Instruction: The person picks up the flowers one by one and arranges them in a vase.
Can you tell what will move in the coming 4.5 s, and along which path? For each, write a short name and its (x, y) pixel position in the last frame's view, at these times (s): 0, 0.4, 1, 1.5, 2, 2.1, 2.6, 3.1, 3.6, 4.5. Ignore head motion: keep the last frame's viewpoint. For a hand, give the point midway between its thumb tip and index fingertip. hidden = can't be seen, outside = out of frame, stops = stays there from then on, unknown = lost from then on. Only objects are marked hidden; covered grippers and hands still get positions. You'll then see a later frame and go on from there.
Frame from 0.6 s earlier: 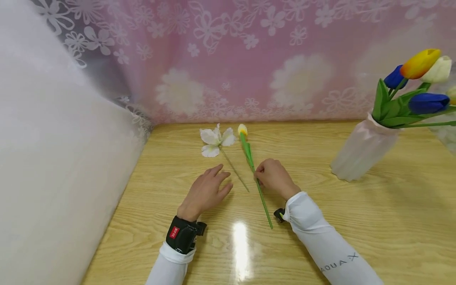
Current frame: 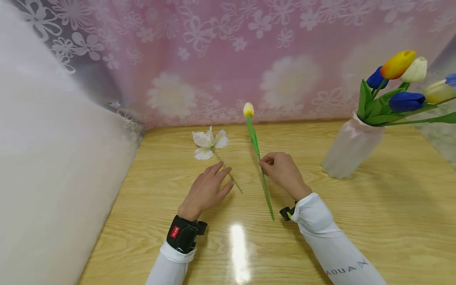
pale yellow tulip with green leaves: (256, 146) (280, 135) (347, 101) (384, 84) (435, 57) (445, 50) outside (422, 69) (441, 47) (407, 95)
left hand: (235, 176) (250, 175) (268, 173) (278, 170) (285, 168) (285, 168) (285, 169) (282, 171) unknown
right hand: (263, 164) (284, 156) (343, 131) (374, 120) (411, 94) (416, 89) (424, 82) (401, 94) (410, 84) (375, 118)

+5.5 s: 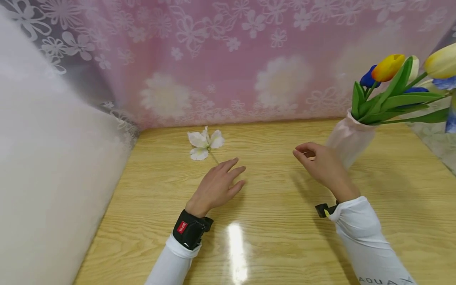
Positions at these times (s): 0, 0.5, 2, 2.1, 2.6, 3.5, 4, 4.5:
white iris on thin stem: (209, 149) (209, 149) (209, 149) (208, 149) (207, 140) (239, 111) (268, 108) (340, 75)
left hand: (248, 175) (230, 177) (196, 189) (195, 189) (200, 187) (228, 176) (248, 172) (264, 165)
right hand: (296, 151) (271, 160) (225, 174) (224, 174) (227, 166) (255, 147) (279, 146) (333, 120)

